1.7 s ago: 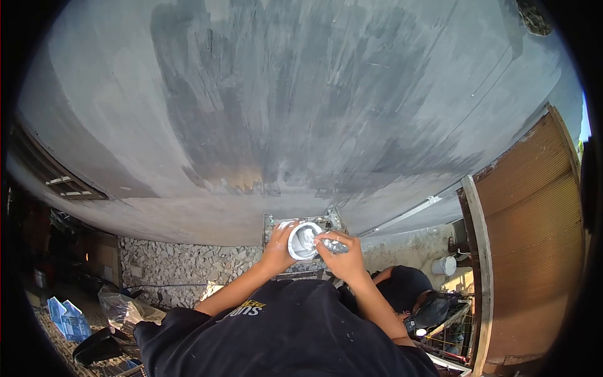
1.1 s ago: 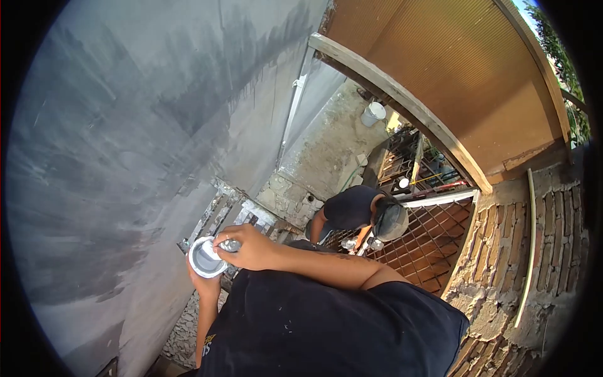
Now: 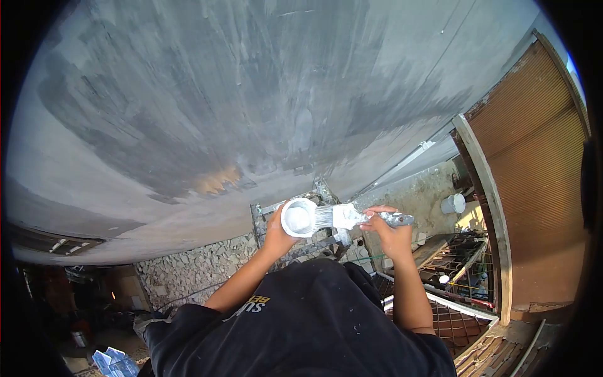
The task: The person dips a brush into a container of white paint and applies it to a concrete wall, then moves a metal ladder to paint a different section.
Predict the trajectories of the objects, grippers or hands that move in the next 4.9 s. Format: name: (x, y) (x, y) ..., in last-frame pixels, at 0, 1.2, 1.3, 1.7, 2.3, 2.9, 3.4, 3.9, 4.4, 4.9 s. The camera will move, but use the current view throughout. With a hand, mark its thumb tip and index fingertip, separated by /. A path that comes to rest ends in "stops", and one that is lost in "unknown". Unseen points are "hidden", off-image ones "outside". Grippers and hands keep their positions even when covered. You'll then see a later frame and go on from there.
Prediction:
small white paint container: (300, 218) (264, 215) (261, 217) (247, 227) hidden hidden (247, 241) (225, 236) (255, 253) (249, 271)
paint-stained flat brush: (358, 218) (305, 219) (298, 220) hidden hidden hidden hidden (204, 244) (247, 252) (248, 253)
left hand: (309, 232)/(294, 203) (279, 226)/(254, 203) (276, 229)/(251, 206) (262, 237)/(241, 218) unknown
right hand: (370, 216)/(367, 213) (317, 231)/(312, 217) (307, 228)/(306, 222) unknown

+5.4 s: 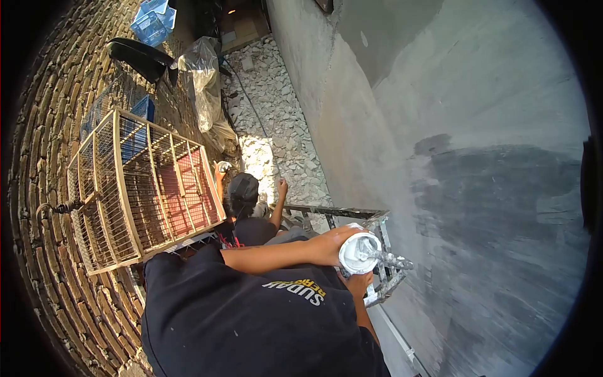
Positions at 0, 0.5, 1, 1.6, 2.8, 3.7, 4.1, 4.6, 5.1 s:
small white paint container: (360, 254) (371, 265) (373, 262) (371, 253) (395, 271) (421, 285) (425, 281) (428, 282) (433, 276)
paint-stained flat brush: (385, 258) (390, 270) (395, 269) (386, 259) (415, 276) (441, 318) (446, 333) (441, 337) (427, 349)
left hand: (352, 266)/(367, 233) (362, 279)/(382, 248) (365, 273)/(382, 245) (359, 268)/(382, 239) (383, 292)/(406, 260) (407, 302)/(434, 276) (411, 297)/(438, 270) (414, 297)/(441, 272) (418, 294)/(443, 267)
right hand: (338, 275)/(364, 261) (338, 272)/(358, 258) (341, 274)/(362, 265) (342, 277)/(366, 261) (362, 274)/(371, 266) (447, 321)/(446, 317) (454, 345)/(454, 340) (447, 350)/(446, 347) (415, 358)/(422, 358)

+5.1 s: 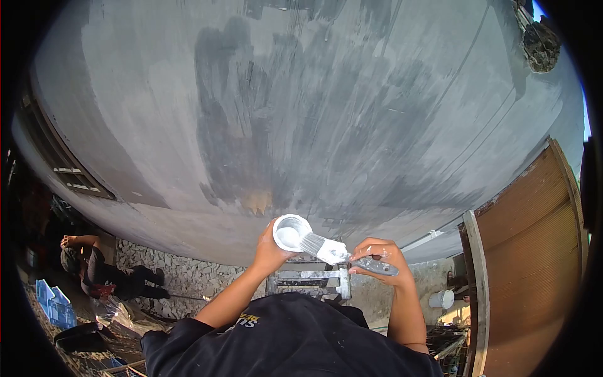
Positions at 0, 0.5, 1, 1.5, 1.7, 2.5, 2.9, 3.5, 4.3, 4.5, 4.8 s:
small white paint container: (292, 233) (276, 234) (269, 240) (265, 247) (266, 250) (266, 257) (263, 253) (255, 254) (266, 255) stops
paint-stained flat brush: (345, 256) (340, 246) outside (318, 196) (324, 198) (318, 206) outside hidden outside outside (346, 204)
left hand: (304, 249)/(288, 221) (290, 248)/(271, 223) (283, 254)/(264, 229) (281, 261)/(261, 236) (281, 264)/(262, 239) (280, 270)/(261, 246) (277, 267)/(258, 242) (270, 267)/(250, 244) (278, 269)/(261, 245) stops
right hand: (352, 268)/(353, 262) (346, 257)/(347, 253) (436, 2)/outside (328, 218)/(323, 210) (341, 216)/(327, 207) (321, 226)/(321, 217) (346, 2)/outside outside outside outside (366, 217)/(365, 210)

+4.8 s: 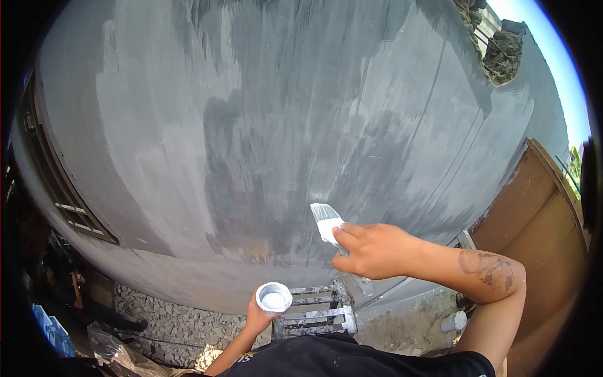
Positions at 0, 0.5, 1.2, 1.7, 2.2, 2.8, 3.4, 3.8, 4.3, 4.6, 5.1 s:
small white paint container: (273, 298) (280, 301) (287, 304) (284, 303) (275, 306) (276, 303) (265, 307) (267, 306) (264, 308) stops
paint-stained flat brush: (337, 240) (432, 68) (461, 50) (423, 128) (310, 285) (316, 219) (311, 277) (312, 287) (308, 288) (301, 267) (305, 268)
left hand: (287, 310)/(269, 289) (293, 313)/(275, 292) (299, 316)/(282, 294) (297, 315)/(281, 293) (288, 317)/(271, 296) (288, 315)/(272, 294) (278, 319)/(262, 298) (280, 317)/(262, 296) (277, 318)/(259, 298) stops
right hand: (356, 249)/(354, 244) (448, 100)/(445, 98) (470, 77)/(468, 78) (430, 166)/(426, 162) (311, 301)/(312, 296) (320, 249)/(323, 251) (313, 295)/(311, 293) (318, 300)/(314, 299) (320, 300)/(313, 300) (311, 283)/(302, 282) (315, 286)/(306, 284)

